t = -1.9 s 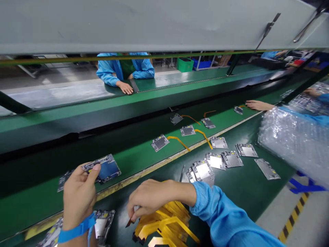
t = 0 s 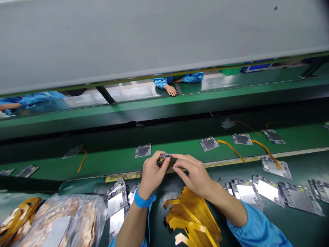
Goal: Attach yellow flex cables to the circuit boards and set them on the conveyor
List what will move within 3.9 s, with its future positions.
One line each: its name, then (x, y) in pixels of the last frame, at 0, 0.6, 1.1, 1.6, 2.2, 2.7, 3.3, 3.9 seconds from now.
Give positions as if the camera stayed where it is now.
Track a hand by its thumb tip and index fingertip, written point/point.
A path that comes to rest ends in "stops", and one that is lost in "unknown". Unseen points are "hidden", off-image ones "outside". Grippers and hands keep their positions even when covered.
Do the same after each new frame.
circuit board with metal shield: (164, 159) (163, 159) (170, 163) (171, 165) (171, 166) (171, 167) (171, 167) (204, 143)
yellow flex cable: hidden hidden (207, 193) (207, 193) (209, 194) (208, 194) (209, 188) (225, 151)
left hand: (168, 157)/(168, 158) (165, 156)/(164, 157) (171, 162)/(170, 165) (172, 164)/(170, 166) (174, 165)/(171, 167) (175, 165)/(167, 170) (176, 167)/(168, 172) (164, 155)/(164, 151)
right hand: (176, 168)/(174, 170) (172, 174)/(169, 176) (181, 158)/(180, 162) (181, 160)/(179, 164) (181, 162)/(181, 168) (180, 165)/(178, 165) (180, 171)/(174, 162) (192, 156)/(190, 157)

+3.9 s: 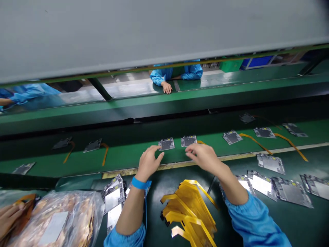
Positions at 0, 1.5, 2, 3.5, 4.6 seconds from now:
circuit board with metal shield: (166, 144) (164, 153) (163, 152) (168, 161) (168, 162)
yellow flex cable: hidden (205, 192) (172, 166) (203, 188) (204, 189)
left hand: (162, 152)/(162, 147) (167, 152)/(167, 154) (165, 151)/(165, 153) (171, 159)/(169, 163) (173, 160)/(163, 166)
right hand: (189, 153)/(187, 153) (175, 161)/(175, 165) (169, 171)/(169, 174) (180, 155)/(180, 161) (180, 157)/(179, 164)

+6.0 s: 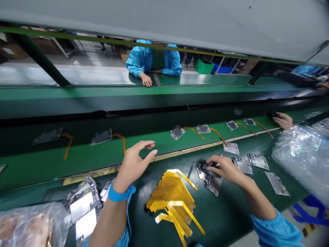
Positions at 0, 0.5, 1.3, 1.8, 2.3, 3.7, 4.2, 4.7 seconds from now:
circuit board with metal shield: (212, 167) (167, 142) (125, 150) (125, 150) (140, 149) (152, 152) stops
yellow flex cable: hidden hidden hidden (175, 174) (180, 178) (183, 175) stops
left hand: (155, 150)/(154, 145) (164, 161)/(164, 152) (134, 139)/(133, 142) (136, 139)/(134, 143) (146, 143)/(144, 147) (152, 148)/(149, 151) (153, 149)/(151, 152) (155, 150)/(152, 153)
right hand: (207, 167)/(206, 163) (181, 140)/(184, 139) (157, 201)/(158, 200) (157, 204)/(158, 205) (159, 172)/(160, 175) (171, 149)/(169, 152) (167, 152)/(166, 154) (167, 153)/(168, 157)

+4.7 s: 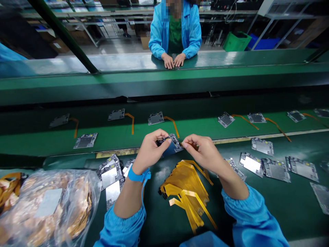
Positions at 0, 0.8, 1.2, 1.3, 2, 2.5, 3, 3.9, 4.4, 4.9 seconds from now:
circuit board with metal shield: (170, 144) (171, 144) (172, 145) (172, 146) (172, 147) (173, 148) (171, 150) (172, 143) (178, 137) (178, 136)
yellow flex cable: (200, 169) (200, 170) (201, 170) (201, 170) (203, 171) (202, 170) (199, 167) (191, 136) (203, 122) (201, 118)
left hand: (171, 139)/(168, 141) (172, 139)/(169, 142) (173, 140)/(171, 143) (173, 140)/(171, 144) (175, 143)/(171, 146) (175, 143)/(171, 147) (176, 142)/(171, 147) (172, 137)/(170, 140) (176, 137)/(174, 140) (177, 137)/(176, 140)
right hand: (184, 143)/(184, 148) (182, 145)/(183, 149) (179, 148)/(182, 152) (179, 149)/(182, 152) (181, 150)/(183, 153) (181, 152)/(182, 153) (182, 157)/(182, 153) (187, 141)/(186, 135) (188, 137)/(186, 136) (190, 137)/(185, 136)

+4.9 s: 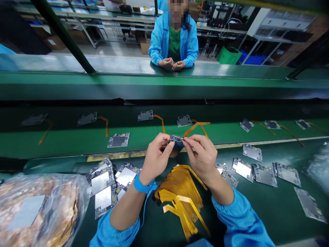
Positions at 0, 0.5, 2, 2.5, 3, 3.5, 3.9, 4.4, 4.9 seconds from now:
circuit board with metal shield: (175, 141) (176, 141) (175, 146) (172, 149) (171, 149) (172, 148) (173, 150) (170, 152) (191, 129)
yellow flex cable: (197, 124) (201, 124) (197, 163) (195, 162) (184, 149) (187, 150) (189, 150) (186, 148) (191, 127)
left hand: (175, 142)/(173, 144) (175, 142)/(174, 144) (172, 143)/(170, 146) (171, 143)/(169, 146) (171, 143)/(169, 147) (173, 145)/(170, 148) (173, 146)/(171, 149) (173, 145)/(171, 148) (150, 132)/(150, 132)
right hand: (187, 141)/(182, 140) (185, 141)/(181, 143) (185, 144)/(184, 147) (184, 145)/(183, 149) (180, 149)/(178, 149) (178, 150)/(180, 153) (179, 150)/(180, 155) (180, 153)/(180, 151) (198, 124)/(201, 120)

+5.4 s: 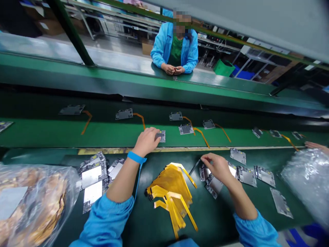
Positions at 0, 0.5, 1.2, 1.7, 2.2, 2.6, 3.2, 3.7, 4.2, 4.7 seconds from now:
circuit board with metal shield: (159, 137) (163, 138) (160, 133) (159, 136) (168, 135) (174, 136) (175, 135) (178, 143) stops
yellow flex cable: hidden hidden (179, 191) (178, 176) (191, 174) (194, 176) (194, 174) (193, 169) stops
left hand: (159, 137)/(161, 132) (162, 139)/(162, 137) (161, 132)/(159, 134) (163, 134)/(161, 136) (164, 136)/(163, 139) (168, 138)/(168, 141) (167, 137)/(166, 139) (174, 145)/(171, 148) stops
right hand: (203, 158)/(201, 160) (175, 169)/(174, 171) (169, 199)/(170, 195) (174, 190)/(176, 193) (175, 152)/(170, 142) (175, 150)/(171, 138) (174, 154)/(169, 149) (186, 144)/(180, 144) stops

